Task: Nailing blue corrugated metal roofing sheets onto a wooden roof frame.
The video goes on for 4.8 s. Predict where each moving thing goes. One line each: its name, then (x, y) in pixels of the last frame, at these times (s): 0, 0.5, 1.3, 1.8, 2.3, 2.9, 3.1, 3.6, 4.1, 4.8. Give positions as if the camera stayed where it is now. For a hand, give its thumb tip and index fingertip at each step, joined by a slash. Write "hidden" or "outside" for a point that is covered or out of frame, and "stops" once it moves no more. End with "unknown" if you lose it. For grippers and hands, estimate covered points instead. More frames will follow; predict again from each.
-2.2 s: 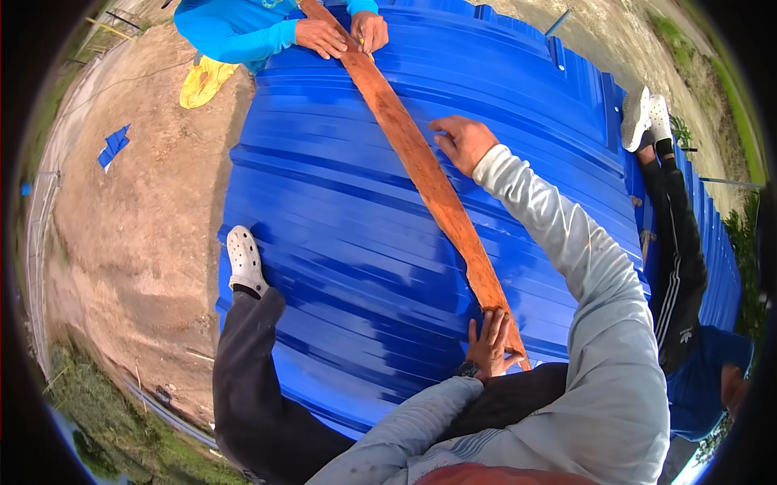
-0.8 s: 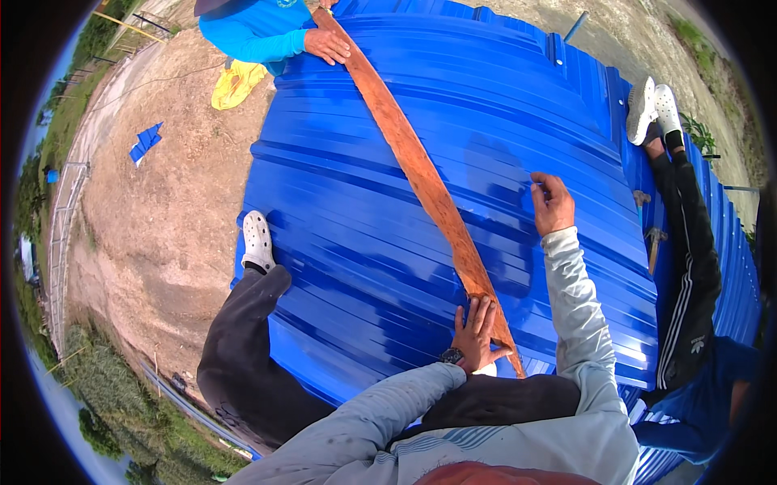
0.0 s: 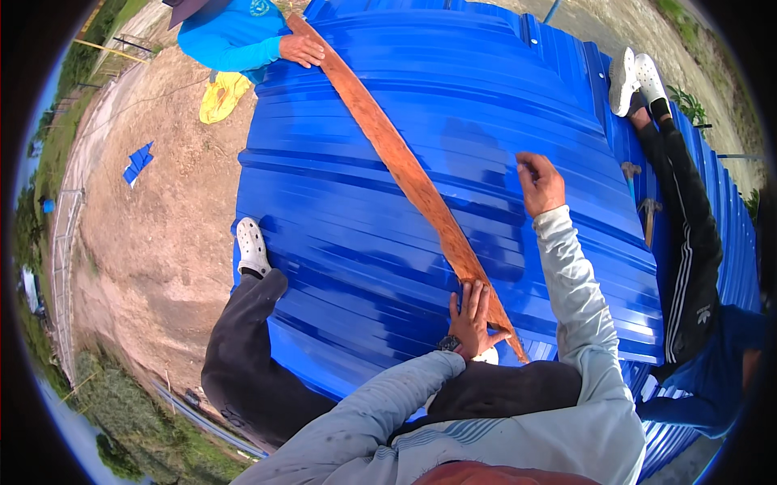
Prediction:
long orange wooden plank: (403, 167) (403, 167) (427, 176) (512, 172) (590, 158) (645, 69) (635, 15) (146, 97) (152, 307) hidden
right hand: (521, 166)/(520, 157) (523, 183)/(522, 173) (450, 286)/(474, 266) (517, 247)/(516, 259) (576, 235)/(569, 250) (601, 241)/(592, 240) (592, 242)/(582, 219) (278, 358)/(283, 283) (375, 253)/(367, 189) (536, 275)/(546, 250)

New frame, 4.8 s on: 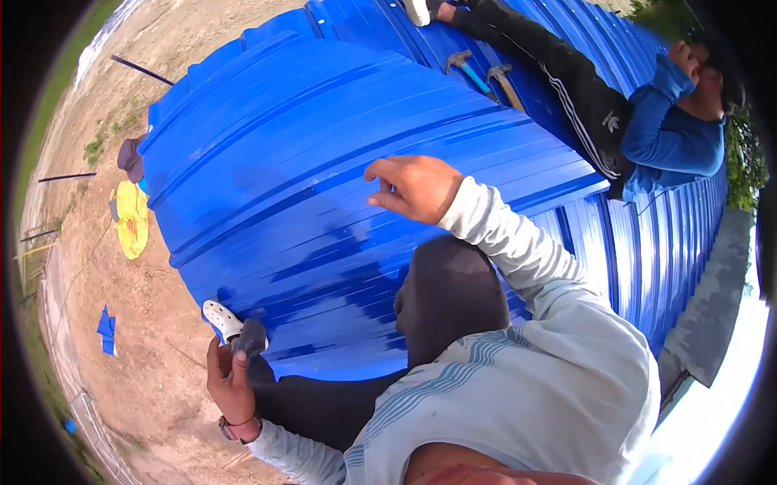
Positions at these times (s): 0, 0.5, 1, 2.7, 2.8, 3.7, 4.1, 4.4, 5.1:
angle-cut blue corrugated roofing sheet: (322, 188) (322, 188) (322, 188) (322, 188) (322, 188) (322, 188) (322, 188) (259, 192) (289, 168)
left hand: (238, 352)/(218, 337) (264, 298)/(257, 289) (280, 305)/(267, 296) (325, 443)/(323, 441) (332, 436)/(330, 434) (349, 386)/(349, 380) (345, 390)/(338, 383) (348, 385)/(341, 376) (341, 381)/(336, 375)
right hand: (376, 205)/(377, 181) (558, 250)/(567, 248) (479, 285)/(480, 274) (538, 144)/(533, 132) (538, 143)/(533, 130) (640, 222)/(639, 201) (544, 271)/(545, 255) (403, 214)/(395, 175) (400, 220)/(391, 195)

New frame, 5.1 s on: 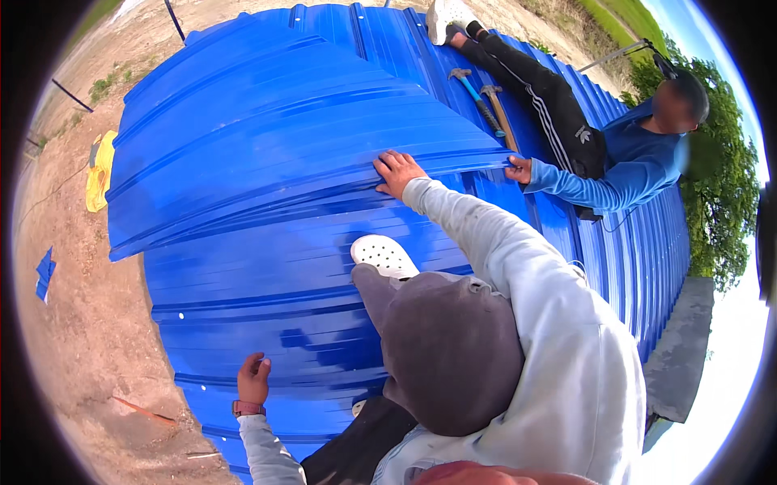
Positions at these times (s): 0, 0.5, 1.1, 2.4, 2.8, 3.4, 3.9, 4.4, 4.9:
angle-cut blue corrugated roofing sheet: (285, 127) (234, 129) (223, 130) (221, 142) (183, 157) (177, 165) (153, 183) (161, 368) (161, 368)
left hand: (269, 361)/(265, 355) (276, 357)/(267, 351) (282, 242)/(295, 239) (274, 244)/(282, 243) (303, 362)/(297, 351) (309, 374)/(290, 365) (306, 375)/(289, 366) (316, 369)/(297, 356) (325, 378)/(306, 363)
right hand: (380, 188)/(378, 161) (362, 171)/(352, 147) (327, 176)/(314, 156) (393, 150)/(412, 138) (308, 140)/(327, 125) (265, 140)/(285, 124) (201, 152)/(213, 126) (349, 217)/(345, 191) (468, 245)/(469, 215)

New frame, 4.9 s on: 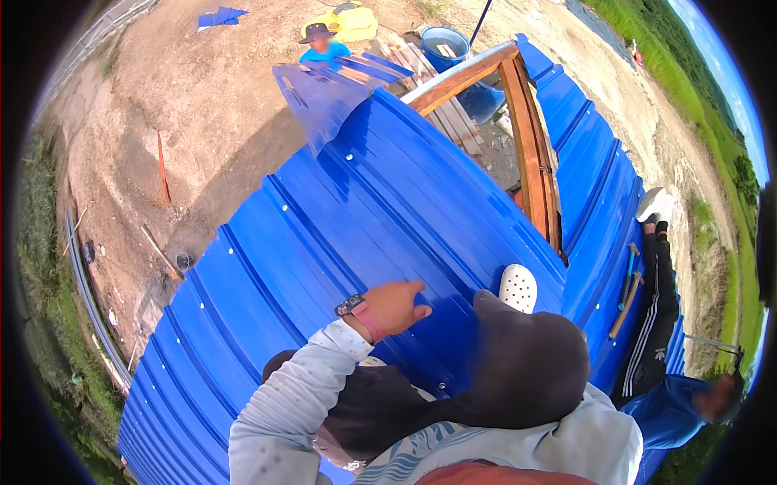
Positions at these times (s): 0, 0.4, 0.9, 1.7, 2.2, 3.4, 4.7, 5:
left hand: (426, 311)/(419, 288) (426, 307)/(420, 281) (414, 279)/(405, 257) (409, 267)/(398, 249) (312, 196)/(301, 197) (330, 191)/(326, 193) (310, 197)/(308, 196) (295, 199)/(294, 198)
right hand: (536, 352)/(555, 336) (509, 359)/(539, 334) (509, 358)/(540, 331) (550, 414)/(556, 403) (549, 263)/(556, 250) (387, 414)/(393, 395) (403, 347)/(374, 324) (405, 355)/(374, 330)

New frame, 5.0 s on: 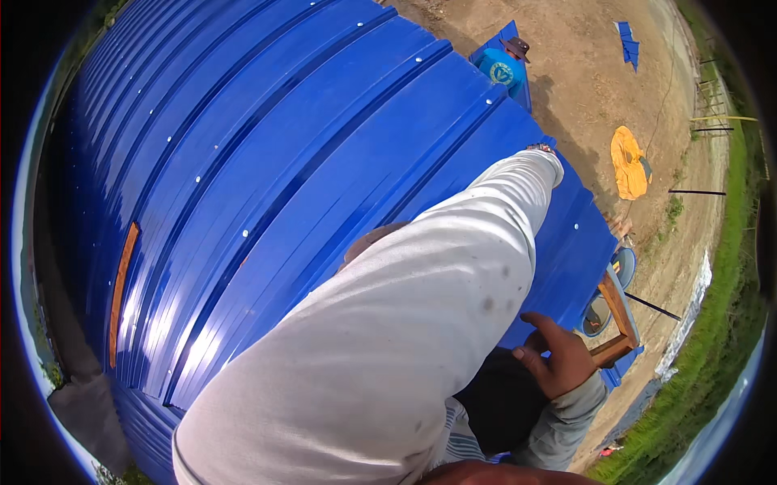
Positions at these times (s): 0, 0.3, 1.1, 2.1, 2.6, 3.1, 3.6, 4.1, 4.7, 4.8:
left hand: (548, 179)/(543, 173) (542, 180)/(537, 174) (542, 168)/(529, 155) (539, 152)/(528, 142) (538, 150)/(526, 142) (541, 156)/(528, 143) (547, 157)/(532, 143) (538, 147)/(526, 139) stops
right hand: (516, 354)/(530, 319) (517, 353)/(530, 320) (510, 350)/(524, 318) (497, 343)/(515, 310) (499, 345)/(517, 311) (514, 362)/(532, 328) (519, 366)/(539, 329) (507, 348)/(523, 319) (503, 345)/(520, 311) (503, 345)/(520, 310)

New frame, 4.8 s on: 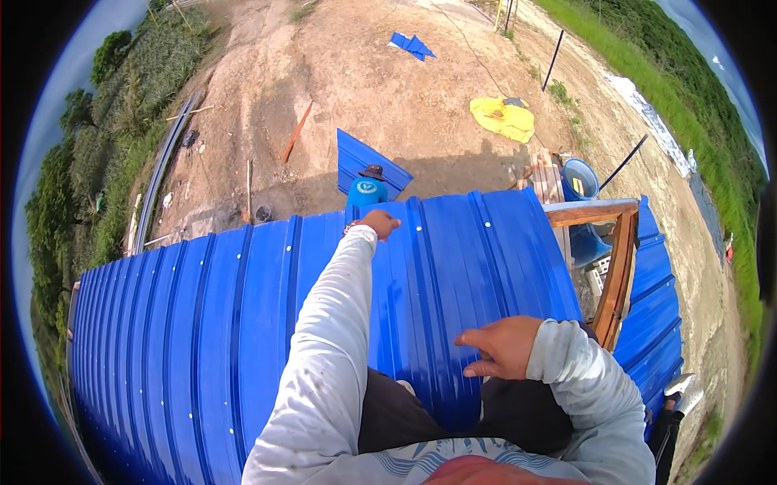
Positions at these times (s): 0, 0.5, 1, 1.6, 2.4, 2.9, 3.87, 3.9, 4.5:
left hand: (400, 223)/(392, 225) (398, 222)/(390, 223) (397, 220)/(389, 222) (398, 222)/(389, 222) (399, 222)/(391, 222) (399, 223)/(390, 223) (383, 217)/(377, 218) stops
right hand: (466, 376)/(462, 342) (466, 380)/(462, 349) (467, 381)/(462, 348) (466, 381)/(462, 348) (469, 382)/(464, 349) (470, 382)/(464, 350) (452, 381)/(451, 352) stops

